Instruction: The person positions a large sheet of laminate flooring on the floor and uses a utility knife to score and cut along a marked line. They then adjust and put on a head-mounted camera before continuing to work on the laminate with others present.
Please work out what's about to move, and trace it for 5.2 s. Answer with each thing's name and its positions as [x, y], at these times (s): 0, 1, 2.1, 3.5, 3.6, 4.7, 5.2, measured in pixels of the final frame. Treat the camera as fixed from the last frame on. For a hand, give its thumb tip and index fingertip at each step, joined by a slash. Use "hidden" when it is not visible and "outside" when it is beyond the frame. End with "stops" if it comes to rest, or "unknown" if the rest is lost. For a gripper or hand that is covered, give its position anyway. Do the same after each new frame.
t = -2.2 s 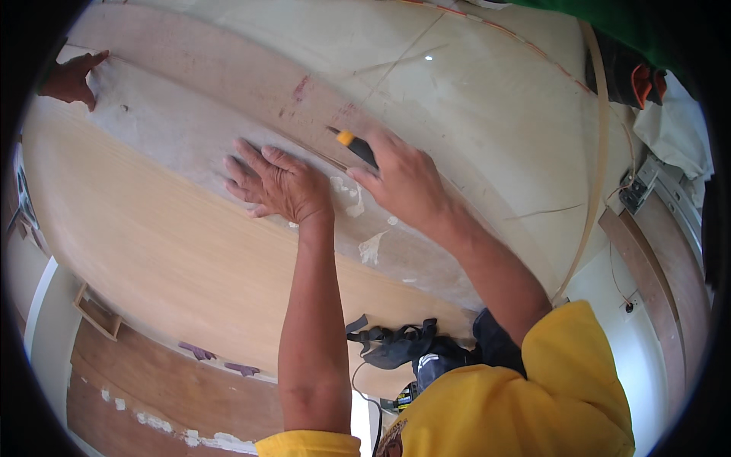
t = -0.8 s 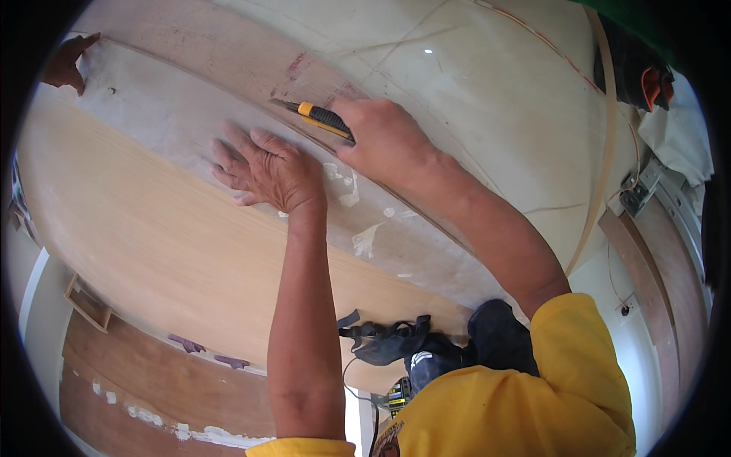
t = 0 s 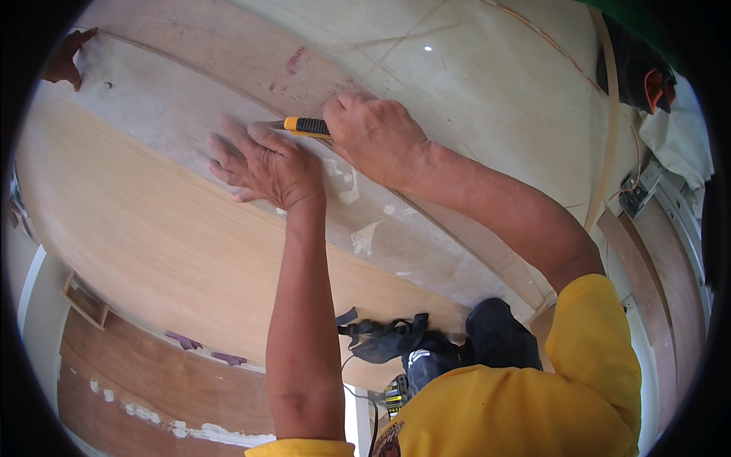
yellow and black utility knife: [307, 126] [345, 153] [344, 155] [301, 78] [318, 136] [534, 166] [542, 283]
left hand: [256, 122]/[224, 120] [255, 124]/[225, 123] [250, 126]/[220, 125] [252, 132]/[224, 131] [249, 137]/[223, 135] [356, 306]/[332, 285] [382, 373]/[378, 368]
right hand: [343, 132]/[349, 121] [355, 175]/[366, 161] [353, 187]/[355, 171] [323, 135]/[330, 113] [332, 146]/[341, 124] [515, 159]/[533, 146] [546, 265]/[539, 266]

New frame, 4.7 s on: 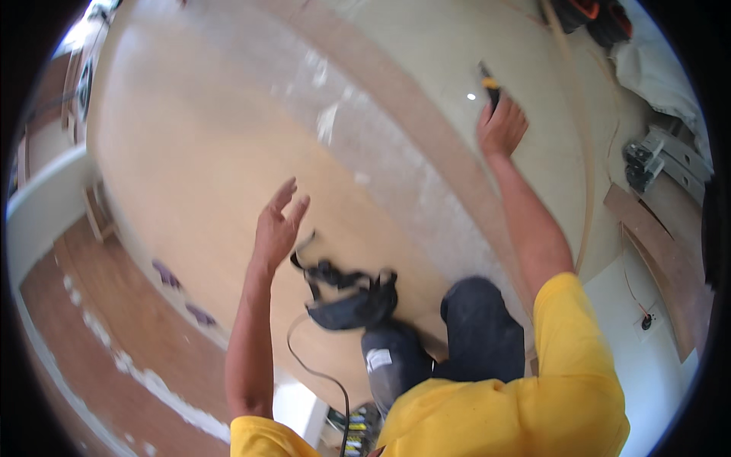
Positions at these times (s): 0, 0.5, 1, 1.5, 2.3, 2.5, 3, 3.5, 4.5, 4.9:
yellow and black utility knife: [491, 88] [542, 265] [516, 282] [543, 280] [573, 258] stops
black waist bag: [353, 306] [353, 306] [353, 306] [353, 306] [353, 306] [353, 306] [368, 298] [363, 305] stops
left hand: [304, 198]/[293, 182] [342, 373]/[341, 368] [315, 366]/[312, 358] [312, 397]/[309, 388] [320, 370]/[316, 364] [310, 358]/[305, 350] [323, 286]/[308, 274] [325, 268]/[322, 262] [324, 303]/[324, 295] [321, 314]/[315, 310]
right hand: [486, 105]/[500, 89] [547, 253]/[540, 257] [524, 267]/[517, 265] [542, 269]/[543, 260] [495, 275]/[503, 257] [461, 268]/[464, 256] [373, 276]/[367, 254] [373, 292]/[371, 289] [426, 284]/[420, 277] [345, 283]/[336, 262]

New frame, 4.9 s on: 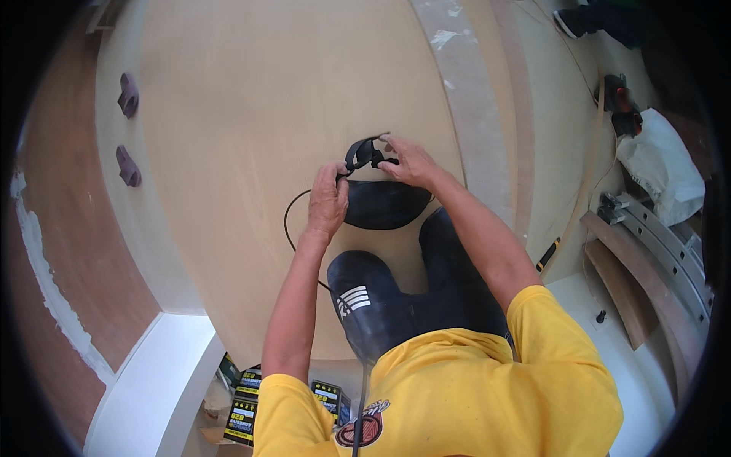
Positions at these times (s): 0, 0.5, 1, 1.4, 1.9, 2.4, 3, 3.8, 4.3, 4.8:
black waist bag: [384, 203] [367, 202] [372, 221] [380, 223] [369, 258] [367, 262] [374, 221] [364, 207] [340, 243] [278, 360]
left hand: [341, 179]/[341, 169] [332, 191]/[329, 171] [341, 221]/[336, 192] [300, 333]/[291, 326] [325, 330]/[319, 322] [330, 249]/[306, 221] [342, 187]/[342, 178] [207, 169]/[220, 156] [185, 249]/[194, 232] [187, 399]/[182, 375]
right hand: [381, 163]/[382, 140] [392, 172]/[398, 162] [410, 215]/[412, 198] [395, 182]/[392, 153] [394, 210]/[378, 174] [397, 210]/[382, 173] [397, 198]/[389, 161] [517, 167]/[504, 154] [547, 183]/[532, 185] [522, 159]/[522, 153]

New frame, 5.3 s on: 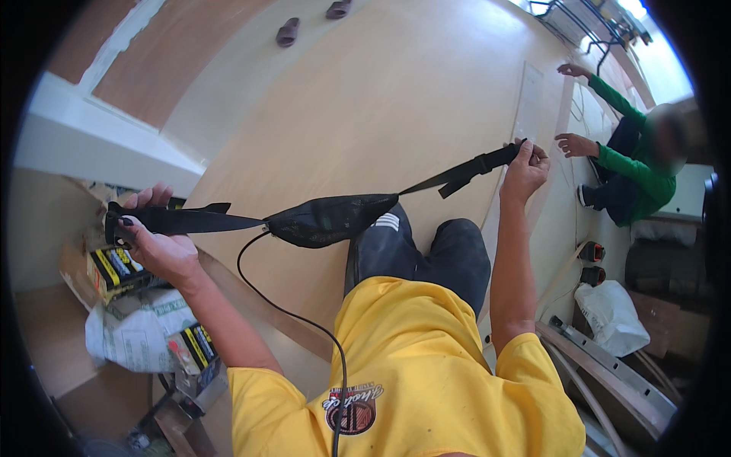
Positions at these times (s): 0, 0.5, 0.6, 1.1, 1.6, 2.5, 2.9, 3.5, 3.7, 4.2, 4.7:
black waist bag: [331, 219] [337, 285] [332, 293] [345, 294] [275, 331] [270, 356] [280, 345] [307, 337] [315, 355] hidden hidden
left hand: [119, 223]/[132, 199] [123, 363]/[131, 347] [122, 373]/[130, 365] [124, 376]/[137, 372] [121, 379]/[119, 352] [270, 332]/[251, 304] [264, 335]/[255, 321] [283, 388]/[292, 376] [304, 400]/[312, 394] [306, 373]/[310, 376] [285, 351]/[290, 360]
right hand: [530, 143]/[529, 143] [527, 196]/[523, 195] [529, 199]/[526, 197] [551, 225]/[550, 216] [538, 208]/[532, 196] [240, 327]/[233, 323] [263, 318]/[259, 307] [478, 333]/[481, 332] [454, 362]/[457, 361] [445, 341]/[446, 343] [448, 380]/[445, 382]

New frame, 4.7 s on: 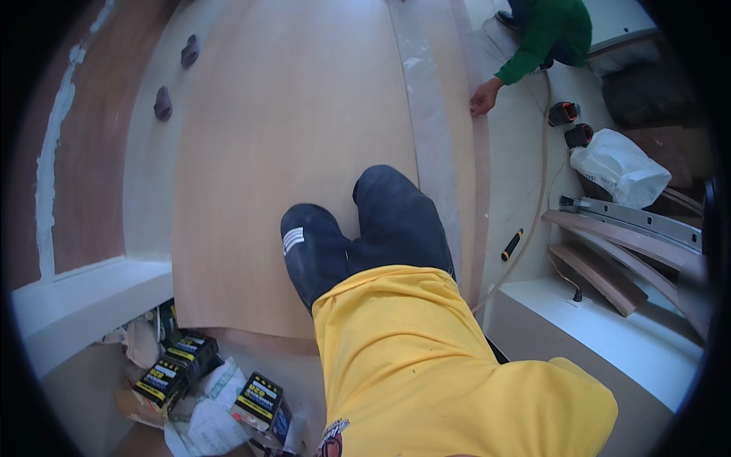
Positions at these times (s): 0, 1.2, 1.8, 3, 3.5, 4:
black waist bag: hidden [332, 398] [296, 331] [350, 298] [354, 301] [358, 307]
left hand: [310, 376]/[321, 380] [262, 401]/[278, 398] [307, 325]/[314, 327] [325, 298]/[341, 300] [343, 293]/[349, 293] [344, 290]/[350, 289]
right hand: [480, 321]/[478, 325] [544, 247]/[547, 259] [405, 196]/[413, 188] [355, 315]/[350, 290] [355, 320]/[346, 287] [372, 315]/[336, 279]

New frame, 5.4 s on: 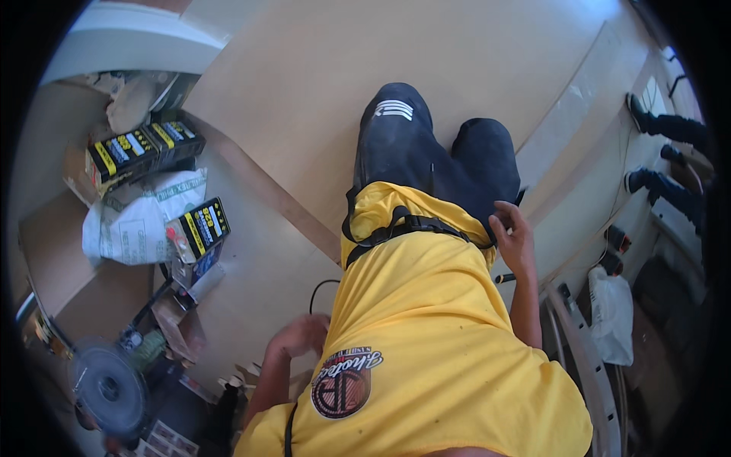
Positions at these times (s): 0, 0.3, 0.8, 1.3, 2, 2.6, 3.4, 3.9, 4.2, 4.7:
long grey plywood strip: [560, 123] [560, 123] [560, 123] [560, 123] [560, 123] [560, 123] [561, 140] [574, 186] [583, 209] [560, 223]
left hand: [320, 324]/[325, 324] [261, 309]/[273, 311] [363, 329]/[365, 321] outside unknown
right hand: [491, 218]/[496, 202] [487, 181]/[490, 163] [478, 196]/[480, 178] [469, 132]/[471, 113] [517, 177]/[524, 169] [465, 214]/[482, 229] [476, 226]/[475, 231] [490, 243]/[484, 252] [486, 261]/[485, 268] [496, 262]/[495, 266]

